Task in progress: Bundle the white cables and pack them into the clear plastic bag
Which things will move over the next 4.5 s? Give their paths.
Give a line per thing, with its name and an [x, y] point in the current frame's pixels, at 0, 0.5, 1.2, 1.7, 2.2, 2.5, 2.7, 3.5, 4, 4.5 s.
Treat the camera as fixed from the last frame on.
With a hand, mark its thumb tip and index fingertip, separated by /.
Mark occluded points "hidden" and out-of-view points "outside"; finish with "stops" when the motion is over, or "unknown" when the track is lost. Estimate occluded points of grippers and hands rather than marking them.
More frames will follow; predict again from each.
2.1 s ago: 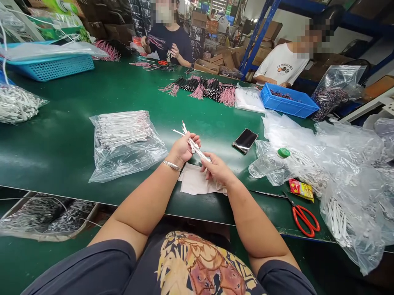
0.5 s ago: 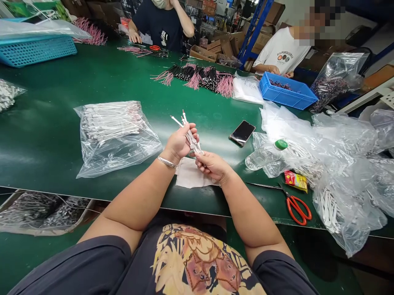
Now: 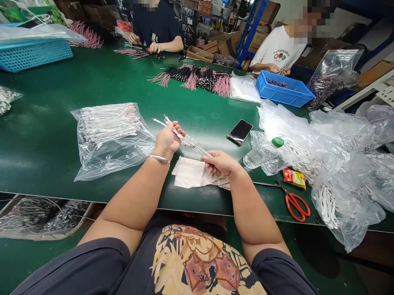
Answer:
bundle of white cables: [184, 139] [199, 144] [206, 139] [199, 132] [198, 137] [202, 133] [202, 128] [202, 127] [202, 149] [194, 152]
left hand: [172, 122]/[176, 123] [182, 126]/[186, 126] [192, 126]/[197, 129] [208, 138]/[209, 137] [206, 133]/[207, 136] [212, 127]/[213, 130] [207, 113]/[208, 118] [210, 126]/[210, 129] [217, 148]/[219, 154] [203, 146]/[208, 152]
right hand: [202, 158]/[204, 160] [204, 143]/[202, 146] [202, 146]/[200, 149] [198, 151]/[195, 144] [199, 151]/[200, 140] [199, 149]/[203, 136] [220, 135]/[211, 135] [219, 140]/[218, 138] [194, 166]/[187, 156] [189, 163]/[182, 164]

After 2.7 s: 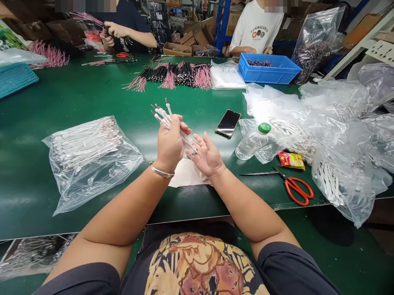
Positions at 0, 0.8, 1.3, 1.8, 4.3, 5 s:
bundle of white cables: [179, 131] [182, 129] [180, 154] [175, 159] [181, 154] [175, 156]
left hand: [178, 114]/[182, 119] [190, 125]/[192, 129] [193, 152]/[200, 156] [183, 151]/[191, 155] [156, 246]/[158, 252] [171, 148]/[180, 150]
right hand: [201, 134]/[193, 135] [204, 138]/[202, 136] [174, 176]/[168, 165] [170, 173]/[166, 174] [171, 166]/[174, 169] [170, 163]/[170, 167]

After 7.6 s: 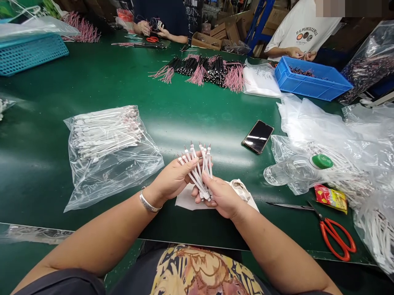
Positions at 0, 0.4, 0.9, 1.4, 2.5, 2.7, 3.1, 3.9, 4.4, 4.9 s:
bundle of white cables: [200, 173] [199, 174] [196, 173] [185, 161] [180, 150] [183, 158] [188, 167] [187, 166] stops
left hand: [199, 160]/[208, 151] [201, 163]/[210, 158] [201, 163]/[205, 164] [190, 152]/[194, 149] [190, 144]/[192, 143] [188, 145]/[193, 144] [189, 152]/[193, 148] [187, 151]/[192, 147] stops
right hand: [202, 172]/[194, 182] [199, 174]/[192, 184] [195, 183]/[191, 189] [202, 181]/[205, 194] [201, 180]/[203, 188] [202, 179]/[201, 171] [204, 174]/[199, 184] [205, 173]/[207, 180] [203, 177]/[207, 183] [211, 168]/[206, 176]

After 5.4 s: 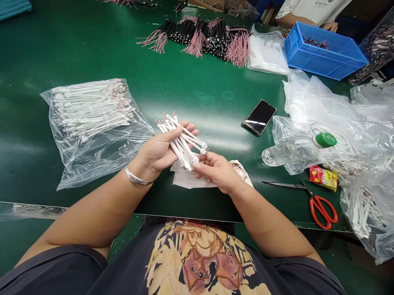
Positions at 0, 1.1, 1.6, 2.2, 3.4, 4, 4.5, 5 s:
bundle of white cables: [182, 143] [181, 142] [180, 142] [183, 147] [203, 167] [207, 154] [203, 156] [198, 160]
left hand: [183, 129]/[187, 123] [179, 127]/[183, 122] [178, 127]/[183, 119] [183, 129]/[187, 124] [209, 187]/[220, 144] [204, 159]/[210, 142] [199, 144]/[211, 142] [203, 148]/[206, 148]
right hand: [193, 163]/[194, 162] [191, 169]/[191, 165] [197, 159]/[198, 164] [188, 171]/[187, 169] [196, 180]/[187, 168] [196, 171]/[188, 167] [193, 172]/[186, 169] [192, 178]/[182, 173]

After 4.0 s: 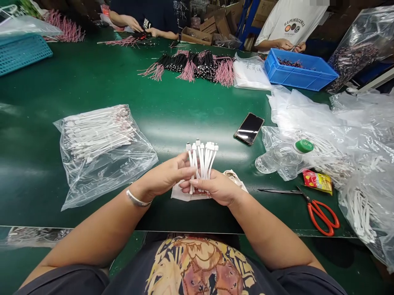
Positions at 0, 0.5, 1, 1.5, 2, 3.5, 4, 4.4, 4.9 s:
bundle of white cables: [201, 166] [198, 168] [193, 173] [193, 173] [193, 173] [191, 180] stops
thin metal blade tool: [279, 191] [279, 191] [279, 191] [279, 191] [279, 191] [279, 191] [279, 191] [279, 191] [262, 181]
left hand: [198, 171]/[204, 155] [193, 158]/[205, 155] [197, 162]/[200, 161] [196, 163]/[200, 160] [196, 161]/[199, 159] [202, 169]/[203, 170] [201, 169]/[205, 169] [200, 163]/[202, 170] [209, 168]/[200, 172]
right hand: [191, 183]/[185, 180] [189, 184]/[183, 182] [188, 190]/[179, 186] [188, 189]/[179, 187] [187, 189]/[179, 187] [186, 196]/[175, 201] [184, 195]/[175, 202] [181, 195]/[174, 204] [264, 191]/[254, 183]

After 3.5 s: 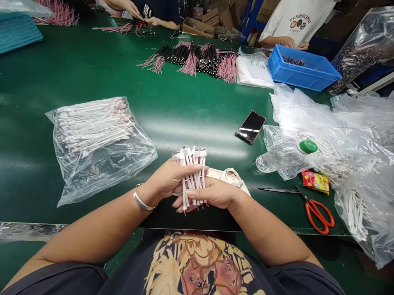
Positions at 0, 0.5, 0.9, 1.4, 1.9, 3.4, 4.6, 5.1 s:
bundle of white cables: [193, 178] [192, 179] [191, 179] [193, 178] [196, 184] [197, 187] [199, 192] [196, 191]
thin metal blade tool: [279, 190] [279, 190] [279, 190] [269, 183] [254, 186] [233, 177] [240, 179] [233, 178]
left hand: [204, 167]/[205, 168] [203, 167]/[206, 167] [202, 161]/[203, 168] [211, 167]/[202, 170] [214, 172]/[210, 173] [214, 177]/[216, 180] [218, 181]/[218, 185] [219, 183]/[215, 191]
right hand: [188, 194]/[176, 199] [185, 193]/[176, 200] [182, 193]/[174, 202] [265, 190]/[255, 182] [253, 187]/[245, 177] [222, 173]/[220, 176] [227, 170]/[219, 175] [215, 171]/[215, 176]

